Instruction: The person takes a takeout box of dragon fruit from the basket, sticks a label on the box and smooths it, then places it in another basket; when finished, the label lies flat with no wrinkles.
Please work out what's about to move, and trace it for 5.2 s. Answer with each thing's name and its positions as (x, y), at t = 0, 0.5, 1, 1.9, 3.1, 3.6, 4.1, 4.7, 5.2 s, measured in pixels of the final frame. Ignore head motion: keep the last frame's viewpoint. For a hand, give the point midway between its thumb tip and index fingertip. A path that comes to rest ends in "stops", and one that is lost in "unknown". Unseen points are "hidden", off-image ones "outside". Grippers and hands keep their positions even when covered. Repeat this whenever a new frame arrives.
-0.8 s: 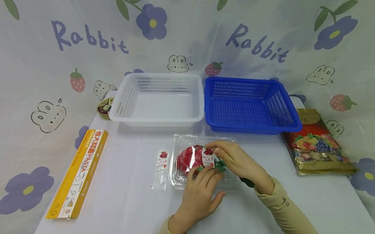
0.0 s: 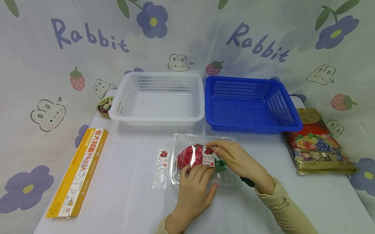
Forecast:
left hand: (213, 178) (211, 175) (211, 170) (203, 163) (202, 166) (202, 166) (195, 163) (191, 162) (186, 163)
right hand: (207, 148) (206, 150) (211, 147) (214, 170) (205, 156) (208, 157) (216, 157) (225, 159) (225, 160)

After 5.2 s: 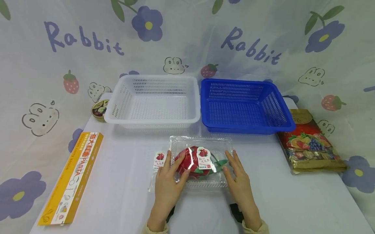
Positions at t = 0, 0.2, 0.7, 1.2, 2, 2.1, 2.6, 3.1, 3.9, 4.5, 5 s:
left hand: (183, 165) (181, 163) (179, 163) (180, 163) (179, 163) (179, 163) (180, 163) (180, 167) (180, 175) (180, 175) (175, 173)

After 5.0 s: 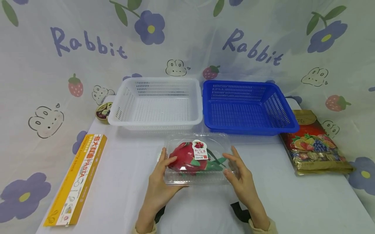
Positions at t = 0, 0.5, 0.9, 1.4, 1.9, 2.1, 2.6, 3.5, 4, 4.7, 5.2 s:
clear plastic takeout box of dragon fruit with label: (198, 159) (192, 154) (189, 153) (182, 150) (177, 145) (175, 144) (171, 141) (160, 135) (159, 130) (156, 124) (154, 120)
left hand: (178, 174) (171, 171) (167, 171) (158, 168) (151, 164) (149, 162) (145, 159) (134, 151) (132, 146) (132, 140) (131, 135)
right hand: (222, 165) (216, 164) (212, 163) (206, 160) (199, 157) (196, 154) (192, 153) (185, 148) (185, 142) (186, 135) (187, 132)

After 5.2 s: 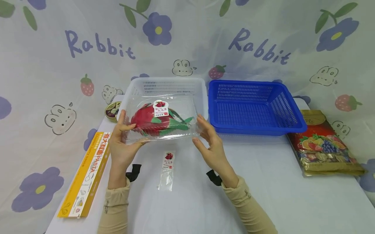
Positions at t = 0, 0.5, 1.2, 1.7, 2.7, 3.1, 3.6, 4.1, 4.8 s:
clear plastic takeout box of dragon fruit with label: (161, 118) (157, 116) (157, 117) (157, 114) (166, 101) (168, 99) (171, 95) (171, 93) (172, 89)
left hand: (138, 133) (133, 131) (133, 131) (133, 128) (144, 110) (147, 105) (150, 99) (151, 94) (153, 91)

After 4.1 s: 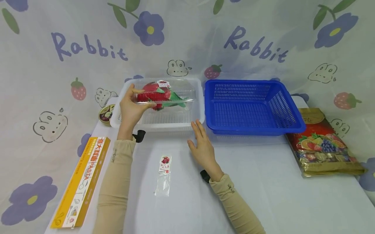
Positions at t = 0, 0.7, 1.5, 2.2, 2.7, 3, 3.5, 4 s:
left hand: (144, 97) (146, 93) (149, 89) (151, 91) (151, 91) (151, 92) (150, 92) (148, 90)

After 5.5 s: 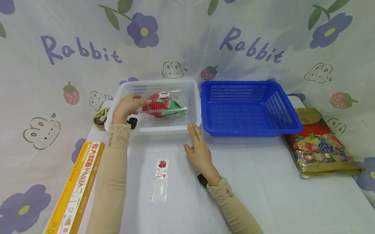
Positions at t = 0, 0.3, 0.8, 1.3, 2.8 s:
left hand: (140, 98) (140, 101) (140, 109) stops

